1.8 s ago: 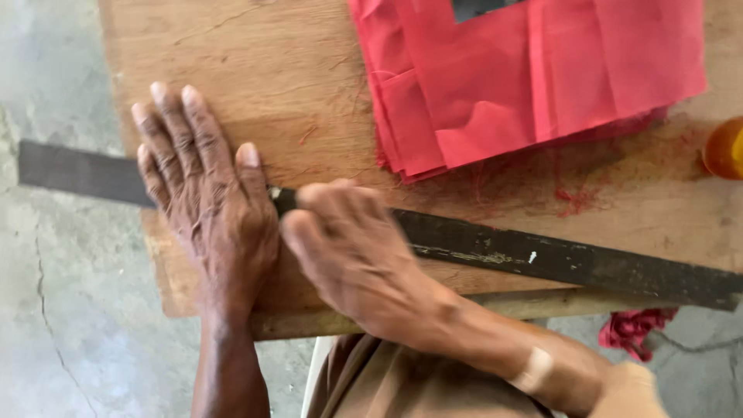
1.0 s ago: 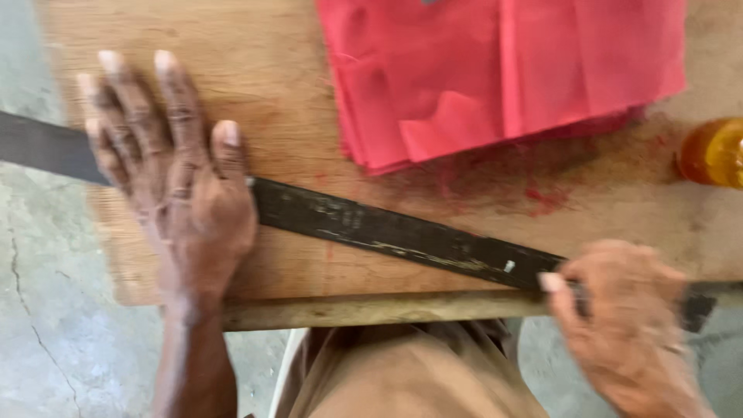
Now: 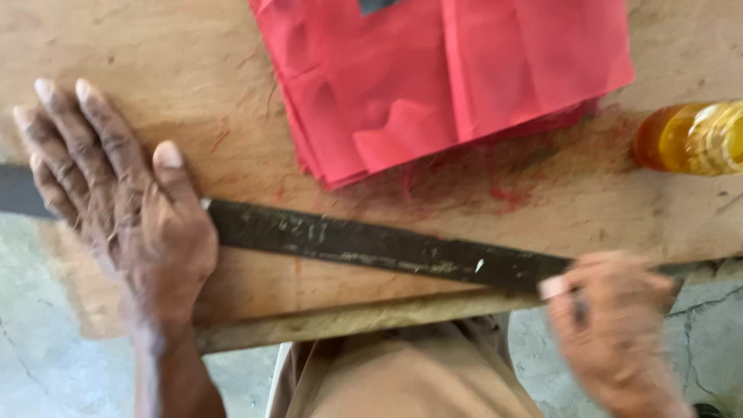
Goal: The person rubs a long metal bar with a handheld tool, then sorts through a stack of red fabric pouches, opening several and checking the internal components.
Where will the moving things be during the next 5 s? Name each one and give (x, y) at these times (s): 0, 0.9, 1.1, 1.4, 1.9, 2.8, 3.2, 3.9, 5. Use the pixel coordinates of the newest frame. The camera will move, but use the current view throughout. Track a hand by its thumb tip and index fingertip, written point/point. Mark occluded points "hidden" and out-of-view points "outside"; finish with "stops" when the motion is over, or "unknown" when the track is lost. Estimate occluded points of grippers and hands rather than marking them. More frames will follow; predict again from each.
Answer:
long dark metal bar: (319, 238) (319, 235) (324, 238) (373, 236) (346, 246) (344, 240) (350, 233) (415, 250) (713, 209)
dark rounded rubbing wad: (578, 308) (584, 304) (585, 303) hidden hidden hidden (616, 281) (462, 311) outside
left hand: (168, 144)/(91, 89) (166, 141)/(87, 90) (163, 142)/(82, 92) (153, 151)/(70, 98) (158, 143)/(71, 95) (171, 139)/(87, 88) (198, 171)/(170, 137) (379, 293)/(361, 246) (495, 305)/(496, 242)
right hand: (542, 284)/(557, 276) (462, 290)/(470, 282) (535, 285)/(557, 273) (251, 250)/(246, 238) (410, 289)/(412, 281) (400, 279)/(386, 252) (570, 278)/(611, 259) (433, 302)/(465, 296) (702, 251)/outside

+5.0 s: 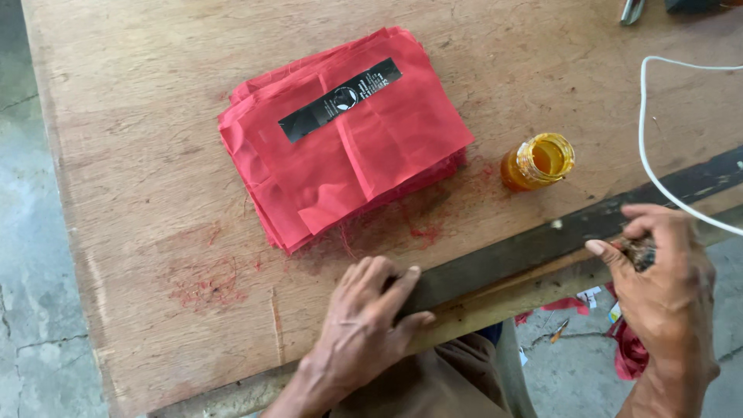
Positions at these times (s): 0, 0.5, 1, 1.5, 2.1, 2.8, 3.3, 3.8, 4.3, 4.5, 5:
long dark metal bar: (604, 218) (636, 220) stops
dark rounded rubbing wad: (636, 250) (471, 279) (417, 273) (448, 115) (497, 60) stops
stack of red fabric pouches: (346, 142) (346, 142) (346, 142) (346, 142) (356, 145) (333, 176) (172, 235) (258, 207) (258, 208) (259, 208) (267, 204)
red pouch with black label: (346, 132) (346, 132) (346, 132) (346, 132) (355, 134) (333, 169) (166, 251) (238, 202) (243, 202) (244, 201) (258, 194)
left hand: (429, 324)/(415, 272) (469, 299)/(458, 232) (442, 297)/(416, 240) (389, 285)/(362, 227) (305, 131)/(258, 66) (302, 155)/(296, 87) (42, 215)/(59, 160) (255, 224)/(241, 167) (226, 172)/(156, 130) (220, 184)/(144, 165) (258, 203)/(211, 132)
right hand: (589, 250)/(630, 234) (460, 304)/(473, 250) (425, 304)/(406, 244) (429, 159)/(443, 93) (412, 85)/(428, 46) (357, 157)/(351, 19) (141, 230)/(162, 189) (266, 192)/(317, 198) (309, 216)/(346, 145) (321, 222)/(353, 153) (337, 261)/(358, 187)

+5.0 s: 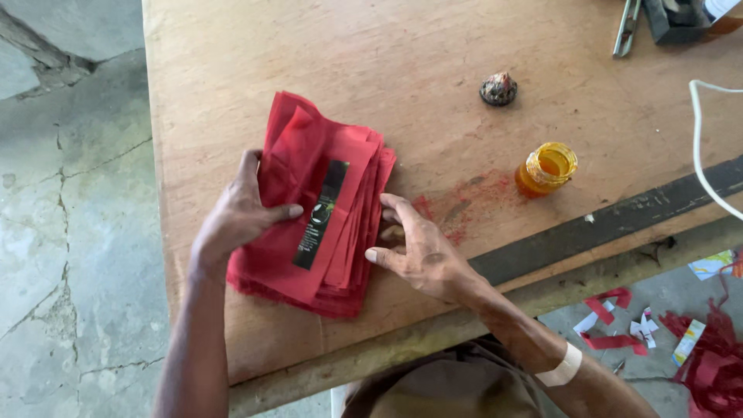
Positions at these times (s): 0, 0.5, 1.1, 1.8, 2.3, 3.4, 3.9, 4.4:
dark rounded rubbing wad: (498, 89) (498, 89) (498, 89) (498, 89) (498, 89) (498, 89) (498, 89) (545, 118)
stack of red fabric pouches: (311, 215) (315, 226) (316, 207) (315, 236) (275, 256) (231, 282) (243, 295) (243, 295)
small jar of amber glue: (544, 170) (544, 170) (544, 170) (473, 166) (457, 183) (456, 181) (471, 208) (471, 208)
red pouch with black label: (304, 207) (304, 217) (307, 209) (310, 221) (273, 233) (236, 239) stops
left hand: (305, 212)/(270, 159) (304, 221)/(288, 147) (305, 218)/(288, 157) (303, 229)/(298, 163) (266, 239)/(259, 165) (232, 242)/(222, 168) (235, 223)/(223, 199) (228, 211)/(210, 189)
right hand: (370, 255)/(386, 195) (386, 251)/(388, 204) (387, 217)/(391, 170) (449, 183)/(479, 116) (492, 259)/(509, 208) (433, 202)/(486, 131) (484, 212)/(509, 127) (539, 127)/(555, 78)

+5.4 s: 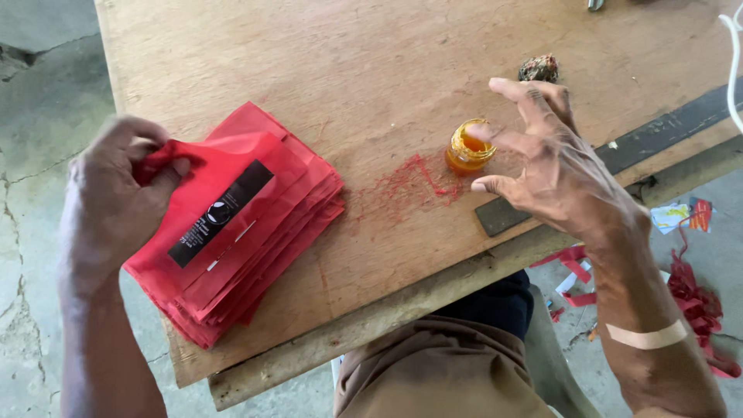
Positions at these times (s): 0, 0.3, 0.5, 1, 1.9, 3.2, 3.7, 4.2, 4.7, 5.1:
red pouch with black label: (211, 209) (215, 217) (287, 246) (389, 251) (400, 244) (398, 238) stops
left hand: (180, 166)/(168, 145) (174, 158)/(153, 141) (221, 232)/(220, 210) (384, 203)/(398, 190) (380, 247)/(418, 178) (373, 243)/(417, 180) (374, 242)/(414, 177) (374, 242)/(411, 176) stops
right hand: (478, 198)/(473, 131) (488, 186)/(483, 136) (488, 182)/(484, 138) (491, 183)/(473, 147) (522, 181)/(554, 127) (397, 356)/(381, 271) (451, 307)/(462, 220) (439, 326)/(423, 228) (406, 351)/(369, 276) (466, 318)/(440, 225)

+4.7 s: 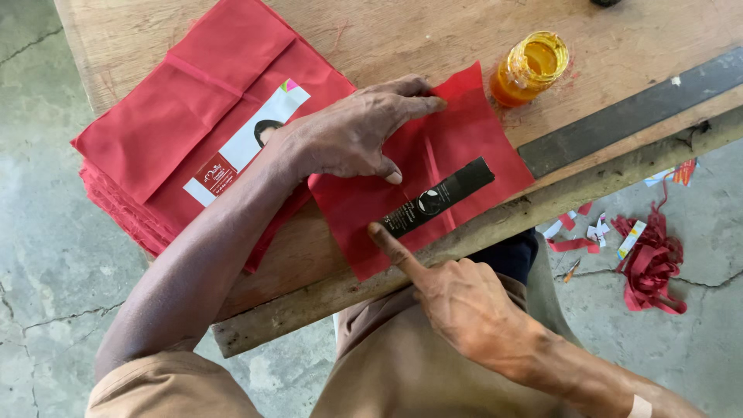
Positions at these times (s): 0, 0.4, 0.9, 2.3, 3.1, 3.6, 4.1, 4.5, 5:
red pouch with black label: (420, 176) (421, 176) (419, 173) outside hidden hidden hidden hidden hidden
red pouch with white portrait label: (215, 125) (215, 125) (215, 125) (215, 125) (226, 138) (251, 110) (248, 102) (245, 118) (159, 198)
left hand: (393, 180)/(444, 98) (391, 180)/(446, 95) (396, 173)/(448, 91) outside (243, 64)/(202, 36) (231, 15)/(222, 33) (232, 33)/outside (223, 54)/(227, 28) outside
right hand: (424, 299)/(387, 219) (488, 266)/(472, 164) (416, 304)/(399, 231) (468, 127)/(463, 63) (473, 169)/(464, 84) (465, 168)/(456, 87) (407, 84)/outside outside outside

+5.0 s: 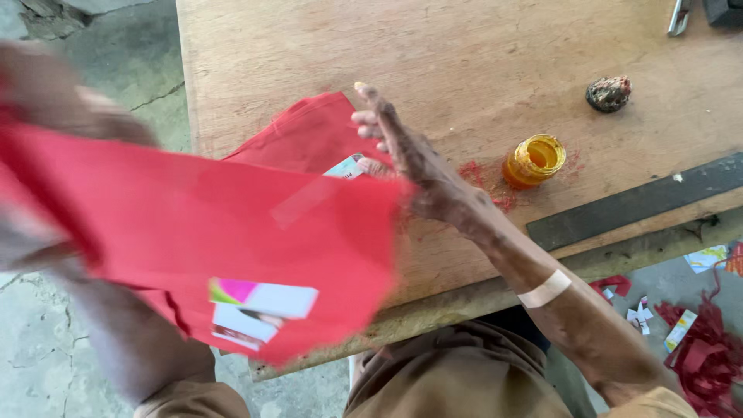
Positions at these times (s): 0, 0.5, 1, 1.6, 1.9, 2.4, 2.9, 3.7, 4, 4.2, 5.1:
red pouch with white portrait label: (232, 244) (399, 186) (432, 233) (462, 237) (457, 238) (452, 239) (449, 237) stops
left hand: (196, 121)/(187, 69) (388, 125)/(377, 83) (424, 213)/(436, 177) (443, 238)/(468, 209) (433, 239)/(463, 207) (428, 236)/(469, 206) (426, 237)/(462, 207) (424, 232)/(458, 201) stops
right hand: (377, 116)/(366, 76) (492, 132)/(505, 59) (549, 208)/(542, 155) (570, 207)/(558, 151) (612, 200)/(637, 158) (510, 323)/(522, 239) (484, 328)/(497, 243) (429, 364)/(426, 295) (499, 327)/(521, 237) (496, 321)/(507, 226) (444, 349)/(414, 268)

